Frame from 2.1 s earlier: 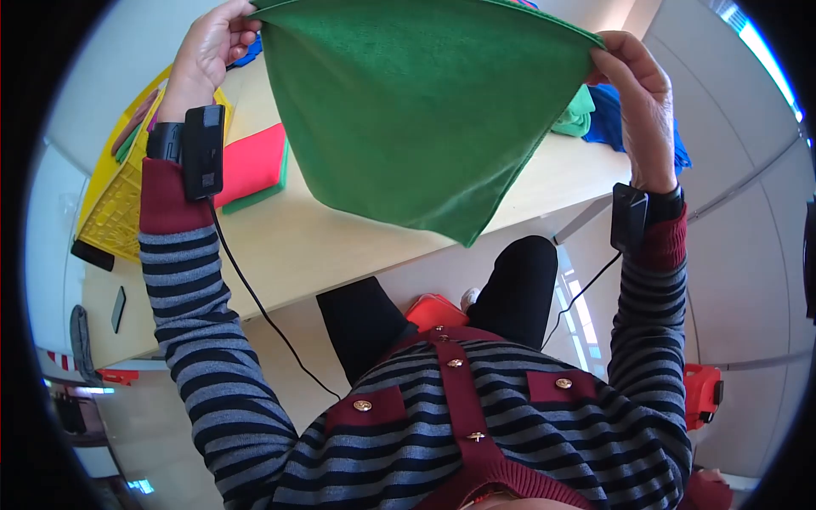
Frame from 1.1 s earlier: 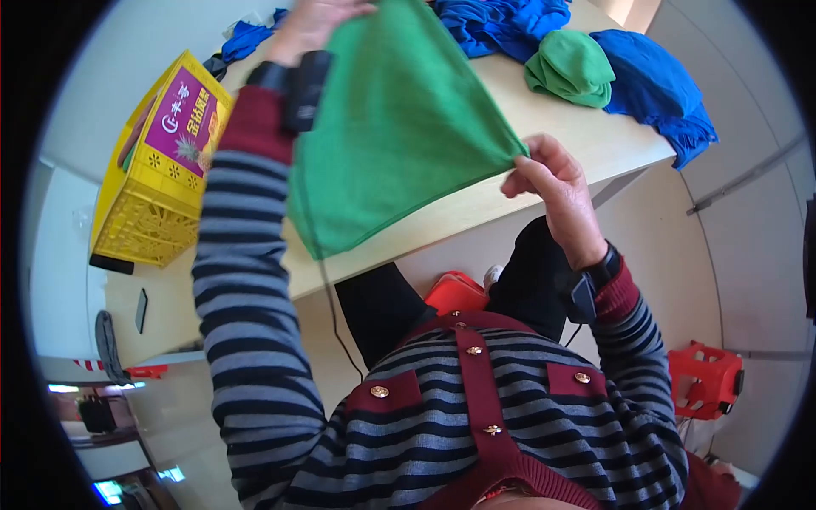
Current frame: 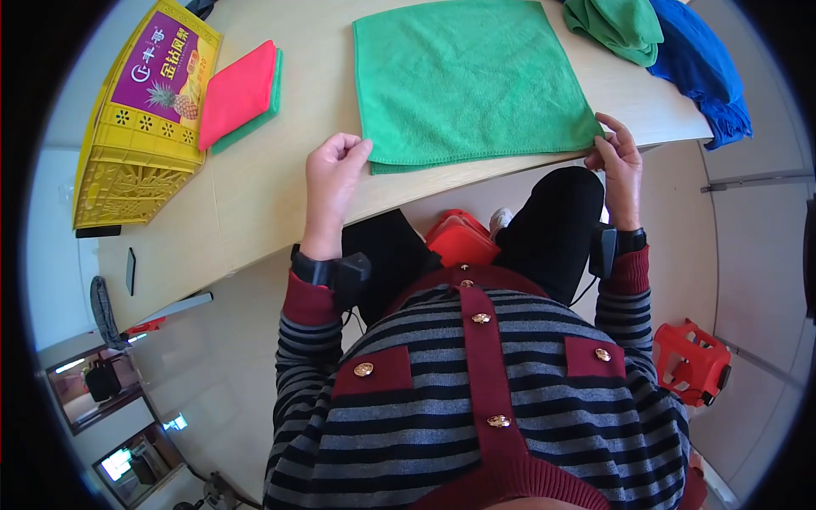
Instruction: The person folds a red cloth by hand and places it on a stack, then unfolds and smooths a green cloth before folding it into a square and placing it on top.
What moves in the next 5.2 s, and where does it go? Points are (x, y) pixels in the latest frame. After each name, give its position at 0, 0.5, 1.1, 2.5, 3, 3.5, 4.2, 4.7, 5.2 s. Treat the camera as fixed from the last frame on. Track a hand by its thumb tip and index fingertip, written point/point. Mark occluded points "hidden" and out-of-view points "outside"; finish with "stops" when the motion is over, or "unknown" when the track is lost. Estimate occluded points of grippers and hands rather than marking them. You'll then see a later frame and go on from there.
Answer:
green microfiber cloth: (469, 84) (467, 84) (470, 88) (427, 96) stops
left hand: (368, 139)/(363, 149) (377, 161)/(372, 168) (373, 166)/(363, 173) (296, 152)/(278, 110) (231, 104)/(225, 75) (401, 110)/(410, 70) (442, 72)/(447, 37) unknown
right hand: (598, 137)/(597, 113) (604, 137)/(600, 121) (616, 144)/(616, 132) (466, 145)/(466, 107) (481, 134)/(479, 99) (410, 163)/(404, 118) (501, 137)/(509, 98) (507, 138)/(515, 100) (510, 136)/(519, 98)

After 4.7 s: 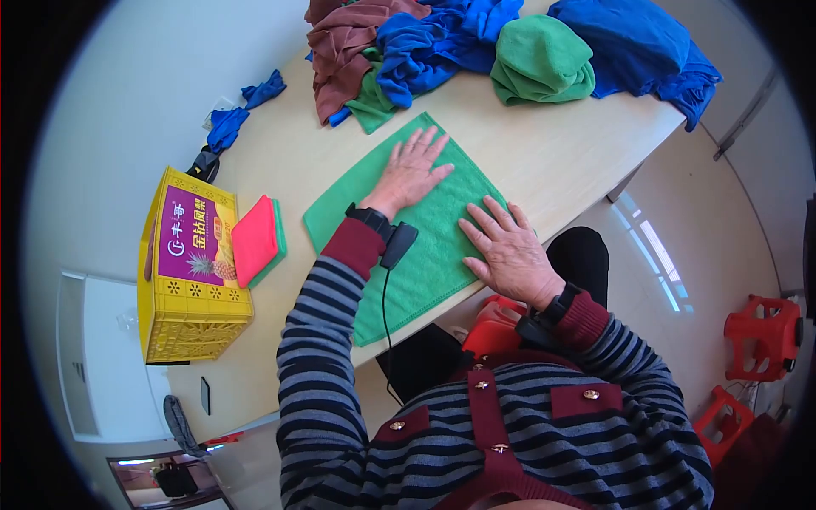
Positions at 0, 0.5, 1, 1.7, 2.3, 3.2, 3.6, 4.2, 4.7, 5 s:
green microfiber cloth: (411, 223) (411, 223) (411, 223) (411, 223) (411, 223) (411, 223) (411, 223) (415, 247) (419, 237) (417, 227)
right hand: (469, 260)/(466, 221) (470, 258)/(468, 219) (468, 259)/(463, 224) (379, 320)/(368, 283) (466, 237)/(476, 193) (451, 259)/(446, 216) (519, 278)/(490, 245) (524, 257)/(510, 252) (444, 181)/(446, 183) (438, 169)/(443, 172)

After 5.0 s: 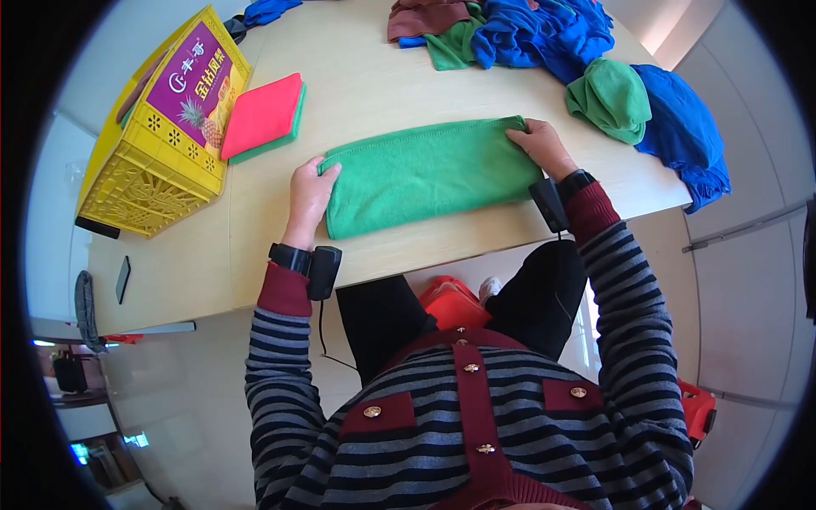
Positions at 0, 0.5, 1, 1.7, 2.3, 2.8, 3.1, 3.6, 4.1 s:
green microfiber cloth: (431, 176) (432, 178) (433, 182) (430, 183) (431, 196) (434, 200) stops
left hand: (335, 164)/(330, 162) (336, 171)/(333, 166) (337, 203)/(327, 210) (331, 199)/(323, 190) (332, 214)/(322, 195) (333, 214)/(322, 194) (333, 214)/(321, 195) (333, 219)/(322, 203) (328, 226)/(320, 211)
right hand: (505, 131)/(504, 136) (526, 150)/(527, 158) (530, 174)/(534, 180) (525, 176)/(532, 176) (534, 192)/(541, 177) (539, 201)/(547, 184) (540, 205)/(549, 187) (539, 209)/(548, 193) (534, 191)/(539, 177)

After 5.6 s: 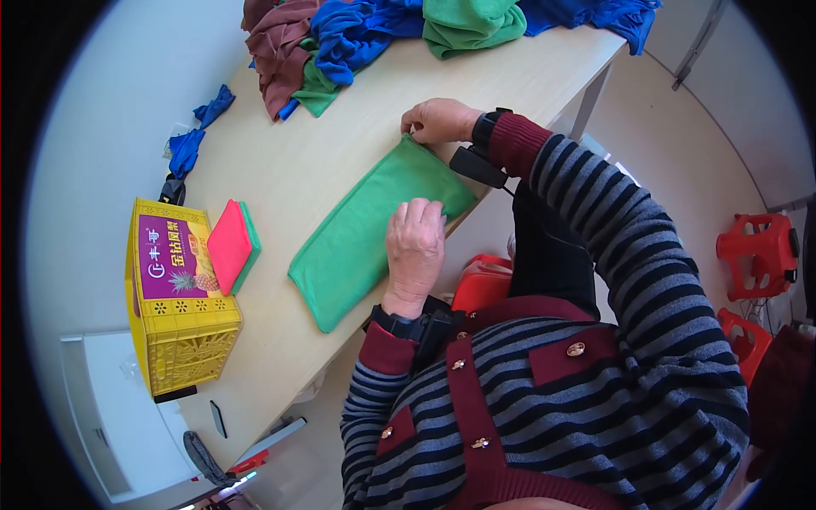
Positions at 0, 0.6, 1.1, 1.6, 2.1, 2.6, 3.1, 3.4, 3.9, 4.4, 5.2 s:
green microfiber cloth: (376, 229) (377, 229) (375, 230) (379, 227) (373, 230) (369, 235) (373, 232) (310, 196) (286, 183) (354, 211) (362, 225)
left hand: (441, 221)/(438, 208) (453, 221)/(445, 205) (458, 227)/(452, 201) (386, 261)/(372, 246) (309, 300)/(292, 295) (296, 273)/(287, 268) (293, 275)/(288, 275) (205, 246)/(205, 245) (224, 297)/(220, 293) (315, 325)/(311, 318) (309, 326)/(304, 318)
right hand: (415, 140)/(404, 135) (414, 137)/(408, 135) (411, 138)/(407, 134) (406, 131)/(405, 126) (432, 157)/(429, 135) (405, 141)/(404, 131) (412, 147)/(409, 142) (362, 74)/(359, 71) (386, 126)/(376, 118) (457, 206)/(446, 202) (415, 224)/(406, 205)

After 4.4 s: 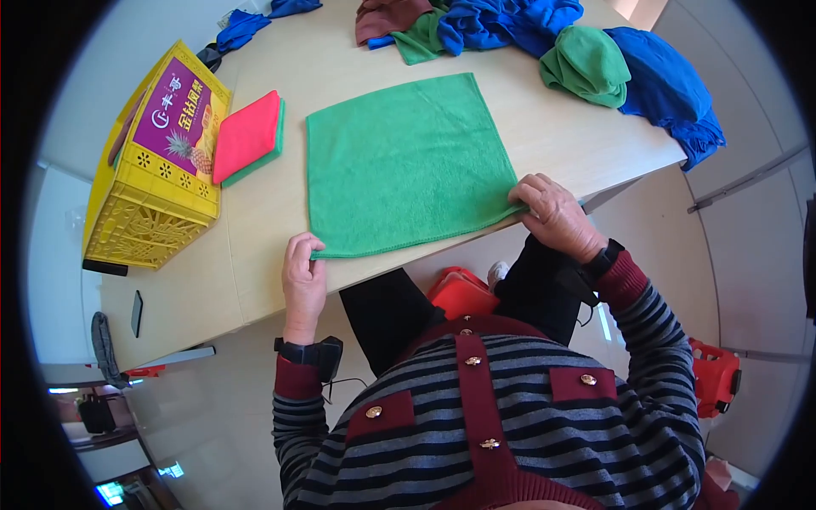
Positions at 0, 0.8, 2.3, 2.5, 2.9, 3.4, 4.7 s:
green microfiber cloth: (411, 166) (406, 184) stops
left hand: (316, 258)/(318, 248) (319, 255)/(317, 244) (354, 150)/(336, 127) unknown
right hand: (526, 212)/(522, 203) (498, 206)/(493, 186) (417, 114)/(430, 88) (429, 106)/(444, 81) (436, 103)/(452, 77) (436, 104)/(452, 79) (372, 123)/(379, 95)

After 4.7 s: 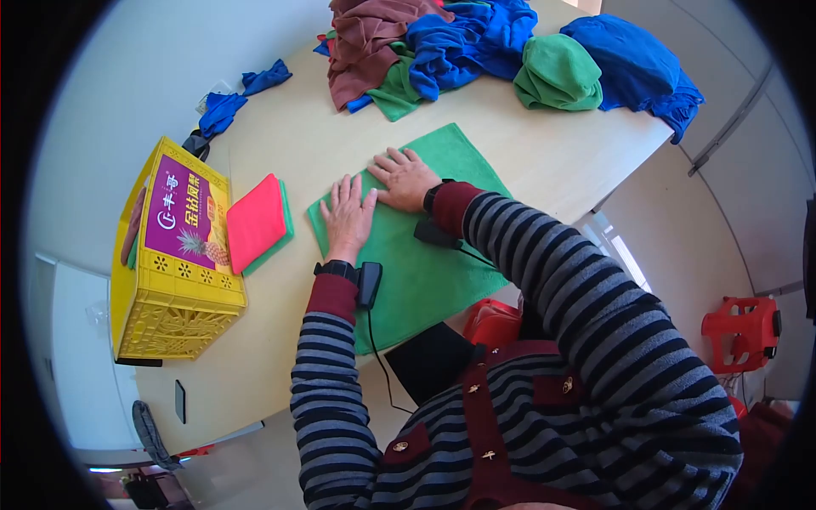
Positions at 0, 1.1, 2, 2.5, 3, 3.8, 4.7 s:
green microfiber cloth: (414, 242) (414, 242) (414, 242) (414, 242) (428, 257) (414, 224) (405, 244)
left hand: (374, 192)/(355, 174) (351, 236)/(325, 217) (401, 316)/(373, 285) (383, 356)/(384, 331) (378, 368)/(382, 356) (323, 239)/(314, 235) (345, 314)/(327, 298)
right hand: (374, 191)/(373, 162) (462, 168)/(463, 134) (523, 221)/(519, 188) (544, 239)/(525, 211) (547, 266)/(538, 256) (467, 164)/(474, 156) (510, 202)/(507, 173)

